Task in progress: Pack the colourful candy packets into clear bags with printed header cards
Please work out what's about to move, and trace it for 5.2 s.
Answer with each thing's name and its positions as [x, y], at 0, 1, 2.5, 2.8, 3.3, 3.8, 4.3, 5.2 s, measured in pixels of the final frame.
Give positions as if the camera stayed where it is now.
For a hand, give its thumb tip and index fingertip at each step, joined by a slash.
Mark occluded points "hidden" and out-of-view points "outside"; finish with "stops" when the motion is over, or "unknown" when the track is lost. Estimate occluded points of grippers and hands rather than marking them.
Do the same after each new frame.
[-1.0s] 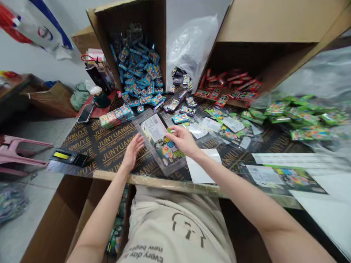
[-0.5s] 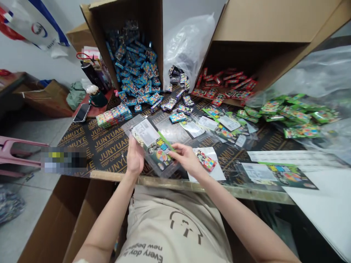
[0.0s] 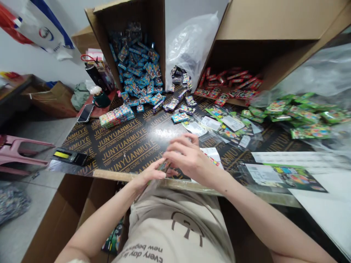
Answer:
clear bag with green printed header card: [163, 168] [160, 170] [171, 160] [174, 160] [177, 161] [172, 159] [167, 150] [135, 140]
blue candy packet: [180, 118] [180, 118] [180, 118] [180, 118] [180, 118] [180, 118] [180, 118] [165, 140]
left hand: [166, 174]/[177, 162] [160, 160]/[167, 157] [165, 144]/[169, 139] [171, 149]/[172, 146] [173, 154]/[175, 154] [113, 109]/[113, 111] [133, 116]/[129, 107] [144, 150]/[141, 133]
right hand: [169, 157]/[164, 158] [175, 150]/[179, 130] [178, 137]/[177, 138] [180, 146]/[178, 145] [183, 151]/[180, 149] [185, 152]/[181, 148] [173, 138]/[168, 137] [172, 139]/[161, 128]

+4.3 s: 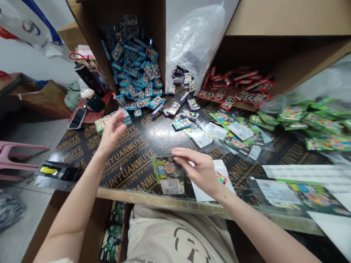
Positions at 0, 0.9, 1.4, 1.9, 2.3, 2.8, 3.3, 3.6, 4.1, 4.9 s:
clear bag with green printed header card: [169, 175] [131, 152] [132, 156] [139, 162] [144, 159] [145, 164] [144, 165] [146, 164] [151, 164] [152, 164]
blue candy packet: [182, 124] [166, 151] [166, 146] [164, 163] hidden hidden hidden hidden hidden hidden
dark purple candy packet: [190, 115] [190, 115] [190, 115] [190, 115] [190, 115] [168, 151] [175, 157] [174, 166] hidden hidden
red candy packet: [228, 103] [228, 103] [228, 103] [228, 103] [228, 103] [228, 103] [228, 103] [228, 103] [228, 103] [209, 131]
left hand: [127, 129]/[123, 116] [142, 163]/[139, 143] [147, 163]/[149, 138] [153, 172]/[154, 142] [158, 167]/[154, 138] [160, 157]/[158, 150] [165, 171]/[160, 150] [156, 175]/[156, 148] [161, 171]/[158, 145] [166, 174]/[164, 151]
right hand: [176, 159]/[170, 158] [173, 150]/[161, 138] [164, 157]/[166, 136] [164, 173]/[159, 149] [169, 142]/[168, 132] [178, 149]/[167, 134] [174, 169]/[171, 147] [175, 174]/[169, 154] [179, 159]/[177, 142] unknown

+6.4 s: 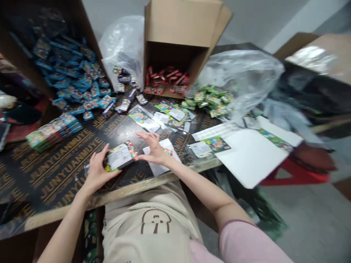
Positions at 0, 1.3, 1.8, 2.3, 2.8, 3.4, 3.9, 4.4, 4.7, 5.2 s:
clear bag with green printed header card: [111, 161] [110, 165] [114, 162] [117, 160] [126, 163] [123, 166] [126, 167] stops
green candy packet: hidden [133, 160] [142, 152] [134, 149] hidden hidden hidden hidden hidden hidden
left hand: [121, 167]/[112, 144] [130, 153]/[122, 143] [128, 169]/[119, 145] [124, 168]/[113, 142] [107, 152]/[119, 153] [114, 149]/[113, 149] [120, 149]/[118, 150] [122, 157]/[127, 155] stops
right hand: [135, 162]/[133, 137] [141, 167]/[142, 153] [141, 164]/[140, 144] [137, 160]/[138, 134] [124, 136]/[129, 131] [127, 144]/[128, 143] [126, 146]/[129, 146] [143, 144]/[141, 142] [148, 148]/[147, 150] [138, 136]/[142, 137]

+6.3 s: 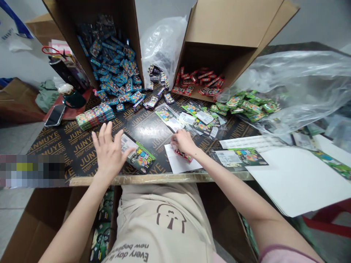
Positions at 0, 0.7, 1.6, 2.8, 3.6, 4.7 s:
clear bag with green printed header card: [136, 153] [138, 146] [145, 156] [93, 110] stops
clear bag with green printed header card: [169, 118] [169, 118] [169, 118] [169, 118] [168, 115] [150, 161]
left hand: [134, 146]/[132, 135] [139, 139]/[139, 128] [147, 148]/[142, 148] [106, 117]/[99, 102] [129, 123]/[123, 109] [151, 168]/[157, 151]
right hand: [171, 141]/[171, 141] [175, 139]/[175, 141] [144, 142]/[149, 142] [156, 169]/[155, 164] [170, 129]/[173, 119] [153, 144]/[157, 143]

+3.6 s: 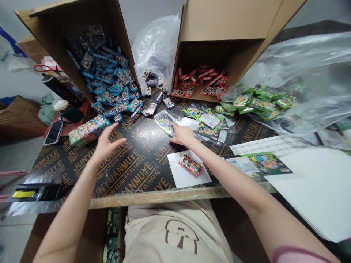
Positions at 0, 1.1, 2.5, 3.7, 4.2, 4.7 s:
clear bag with green printed header card: [167, 124] [148, 189] [150, 163] [156, 183] [154, 183] [125, 167]
left hand: [125, 139]/[118, 123] [151, 196]/[157, 170] [149, 176]/[147, 163] [149, 166]/[148, 164] [147, 173]/[150, 173] [102, 167]/[99, 167]
right hand: [172, 138]/[173, 126] [150, 169]/[156, 164] [155, 175]/[153, 160] [159, 162]/[159, 160] [167, 169]/[162, 167] [125, 136]/[125, 127]

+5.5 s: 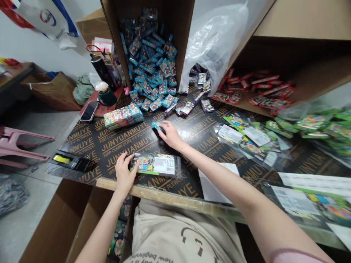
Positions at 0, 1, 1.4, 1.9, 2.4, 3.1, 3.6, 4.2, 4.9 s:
clear bag with green printed header card: [155, 164] [158, 166] [162, 172] [164, 166] [164, 166] [162, 172] [168, 178] [168, 178] [171, 176]
blue candy packet: [157, 127] [199, 169] [196, 180] hidden hidden hidden hidden hidden hidden
dark purple candy packet: [183, 111] [183, 111] [183, 111] [183, 111] [181, 111] [182, 146] [177, 166] [198, 169] [197, 178]
dark purple candy packet: [189, 107] [189, 107] [189, 107] [189, 107] [191, 105] [213, 130] stops
left hand: [138, 161]/[135, 154] [167, 179]/[172, 153] [172, 184]/[179, 154] [175, 177]/[175, 146] [177, 179]/[176, 154] [175, 186]/[177, 161] [185, 169]/[179, 161] [182, 170]/[177, 163] [176, 185]/[182, 155]
right hand: [159, 129]/[158, 127] [195, 179]/[198, 158] [194, 191]/[191, 167] [193, 171]/[192, 151] [177, 116]/[180, 103] [188, 150]/[183, 131] [187, 160]/[181, 159] [193, 180]/[200, 157] [193, 196]/[195, 160]

